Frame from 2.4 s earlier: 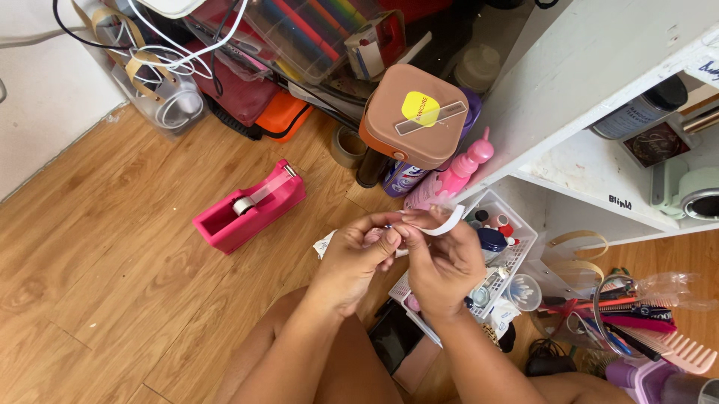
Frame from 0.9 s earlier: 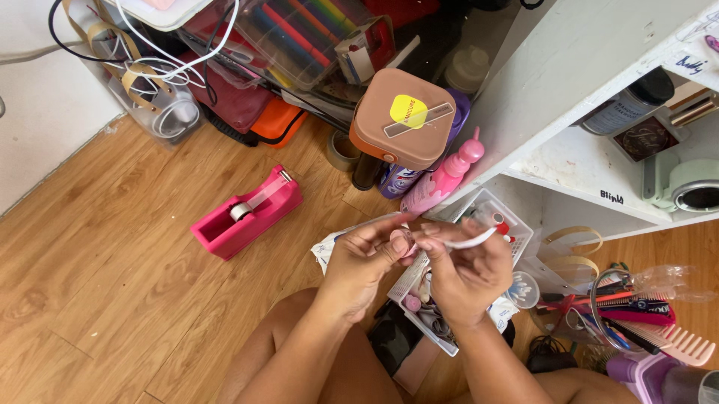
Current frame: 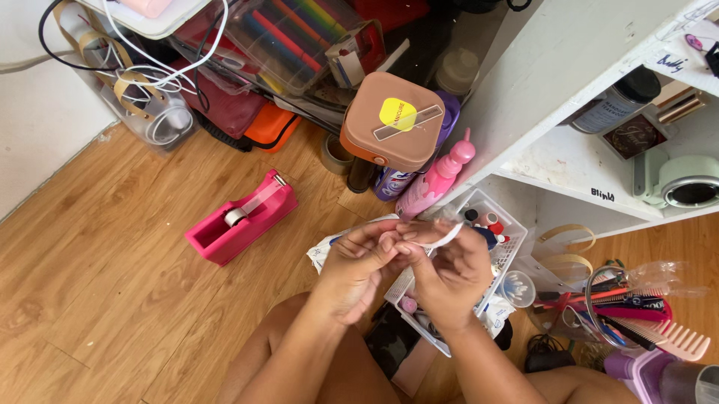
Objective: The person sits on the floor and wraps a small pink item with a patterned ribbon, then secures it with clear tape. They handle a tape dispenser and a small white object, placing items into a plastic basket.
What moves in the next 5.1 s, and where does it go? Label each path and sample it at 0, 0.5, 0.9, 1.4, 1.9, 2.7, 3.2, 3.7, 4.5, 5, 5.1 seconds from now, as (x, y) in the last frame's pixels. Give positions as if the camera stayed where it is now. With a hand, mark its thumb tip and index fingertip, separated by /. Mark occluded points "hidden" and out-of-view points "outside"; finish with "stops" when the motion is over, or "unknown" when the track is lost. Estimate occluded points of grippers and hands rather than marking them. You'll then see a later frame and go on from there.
small pink item wrapped with white ribbon: (395, 244) (418, 263) (421, 249) (417, 257) (415, 258) (415, 247) (399, 238) (411, 238) (418, 258) (413, 252) (413, 251)
left hand: (391, 242)/(399, 222) (407, 280)/(400, 231) (407, 249)/(423, 236) (414, 267)/(425, 230) (413, 279)/(414, 246) (407, 256)/(408, 244) (392, 242)/(390, 240) (408, 255)/(411, 244) (408, 272)/(418, 256) stops
right hand: (407, 246)/(439, 223) (419, 269)/(444, 236) (424, 259)/(461, 233) (420, 266)/(442, 227) (420, 275)/(423, 236) (424, 254)/(442, 230) (447, 257)/(438, 251) (442, 238)/(428, 241) (428, 249)/(429, 263) (431, 243)/(422, 270) (426, 244)/(418, 279)

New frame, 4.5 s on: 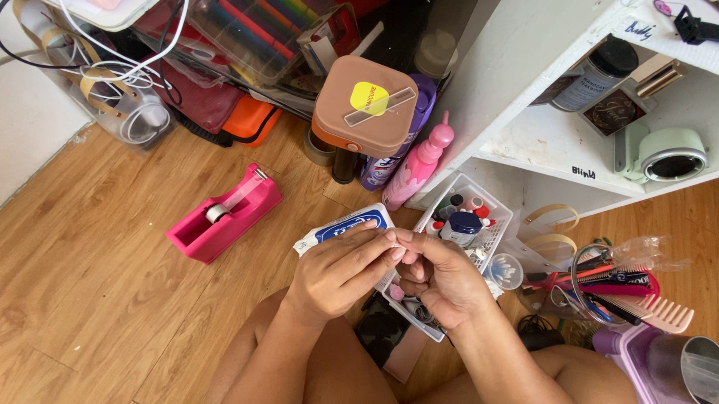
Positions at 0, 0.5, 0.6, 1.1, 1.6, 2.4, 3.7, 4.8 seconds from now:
small pink item wrapped with white ribbon: (401, 247) (396, 241) (396, 239) (390, 235) (391, 228) (382, 227) (394, 227) (399, 235)
left hand: (389, 261)/(398, 245) (392, 258)/(397, 243) (391, 256)/(397, 243) (390, 244)/(391, 238) (385, 237)/(380, 225) (374, 230)/(374, 219) (386, 237)/(384, 216) (393, 233)/(391, 211)
right hand: (413, 237)/(413, 251) (415, 231)/(407, 259) (409, 232)/(403, 267) (401, 234)/(398, 228) (399, 230)/(390, 219) (382, 240)/(392, 198) (394, 236)/(395, 215) (410, 254)/(410, 232)

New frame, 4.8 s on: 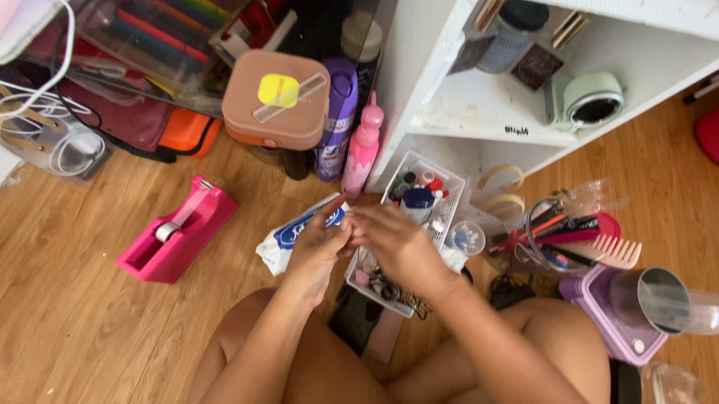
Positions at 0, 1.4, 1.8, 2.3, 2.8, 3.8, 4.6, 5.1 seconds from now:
small pink item wrapped with white ribbon: (349, 222) (445, 193) hidden hidden hidden hidden hidden hidden
small jar with navy lid: (417, 202) (387, 184) (375, 189) (378, 189) (416, 208) (423, 182) hidden hidden
white plastic basket of toiletries: (404, 233) (404, 233) (404, 233) (404, 233) (404, 233) (411, 210) (413, 173) (411, 164)
left hand: (343, 221)/(342, 200) (388, 197)/(374, 169) (377, 197)/(365, 171) (380, 202)/(366, 161) (380, 207)/(374, 177) (380, 198)/(372, 216) (375, 199)/(372, 192) (371, 206)/(369, 195)
right hand: (360, 239)/(354, 218) (449, 196)/(448, 187) (412, 206)/(409, 204) (417, 202)/(413, 178) (425, 221)/(415, 190) (432, 237)/(421, 243) (440, 202)/(443, 188) (437, 190)/(433, 168)

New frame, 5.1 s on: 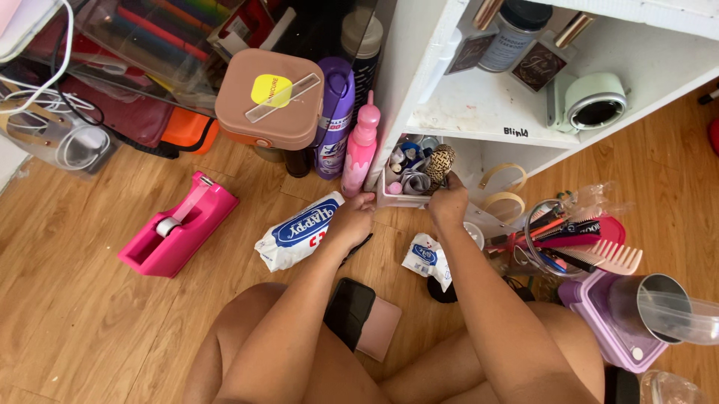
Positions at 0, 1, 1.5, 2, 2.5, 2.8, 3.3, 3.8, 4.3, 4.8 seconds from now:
thin black makeup pen: (359, 245) (387, 229) (455, 158) (475, 159) (391, 151) (377, 155) (352, 172) hidden hidden hidden
black smartphone: (348, 313) (348, 313) (348, 313) (348, 313) (348, 313) (348, 313) (348, 313) (348, 313) (343, 313) (405, 292)
left hand: (374, 207)/(372, 195) (352, 213)/(357, 210) (359, 213)/(361, 209) (362, 213)/(363, 209) (361, 214)/(362, 208) (361, 213)/(362, 208) (359, 211)/(362, 207) (358, 210)/(359, 206) (349, 208)/(349, 202) (366, 222)/(363, 221)
right hand: (441, 192)/(438, 170) (389, 238)/(388, 230) (458, 163)/(463, 156) (491, 160)/(497, 156) (411, 158)/(420, 149) (413, 154)/(425, 148) (410, 160)/(413, 157) (410, 168)/(417, 164) (350, 303)/(365, 286) (418, 260)/(418, 254)

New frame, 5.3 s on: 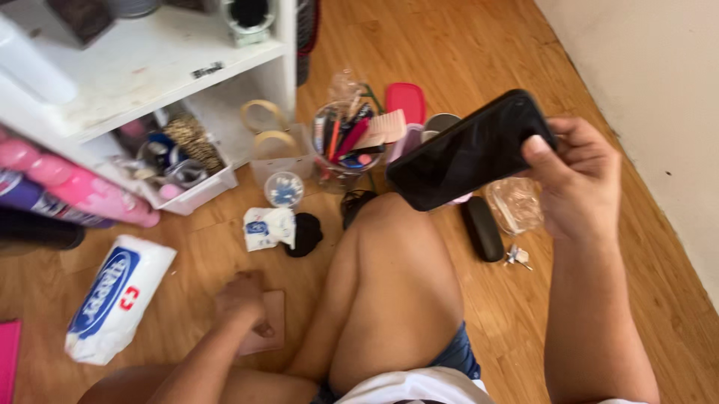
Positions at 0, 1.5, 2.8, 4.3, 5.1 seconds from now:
black smartphone: (472, 150) (265, 288) stops
pink card wallet: (262, 322) (245, 294) (232, 288) stops
small frosted bag with tan handles: (275, 151) (275, 151) (314, 80) (203, 221) (227, 203)
small crumpled Happy packet: (270, 229) (290, 236) (290, 251) stops
left hand: (271, 329)/(251, 290) (267, 269)/(247, 246) (254, 229)/(244, 215) (256, 225)/(168, 186) (247, 223)/(202, 185)
right hand: (532, 139)/(535, 126) (300, 242)/(293, 234) (361, 100)/(370, 92) (249, 211)/(252, 202) (275, 209)/(267, 190)

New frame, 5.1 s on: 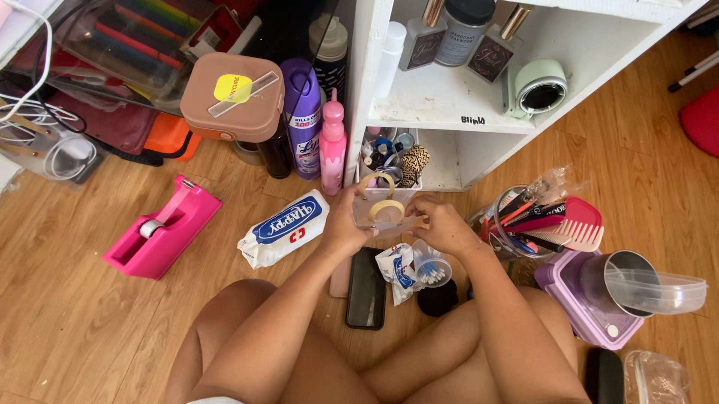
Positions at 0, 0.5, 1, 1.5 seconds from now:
large Happy cotton pack: (284, 228) (284, 228) (284, 228) (335, 202)
left hand: (378, 232)/(361, 187) (375, 236)/(363, 192) (316, 232)/(313, 190) (329, 224)/(305, 168)
right hand: (408, 232)/(411, 214) (484, 246)/(508, 238) (490, 236)/(506, 225) (411, 242)/(432, 203)

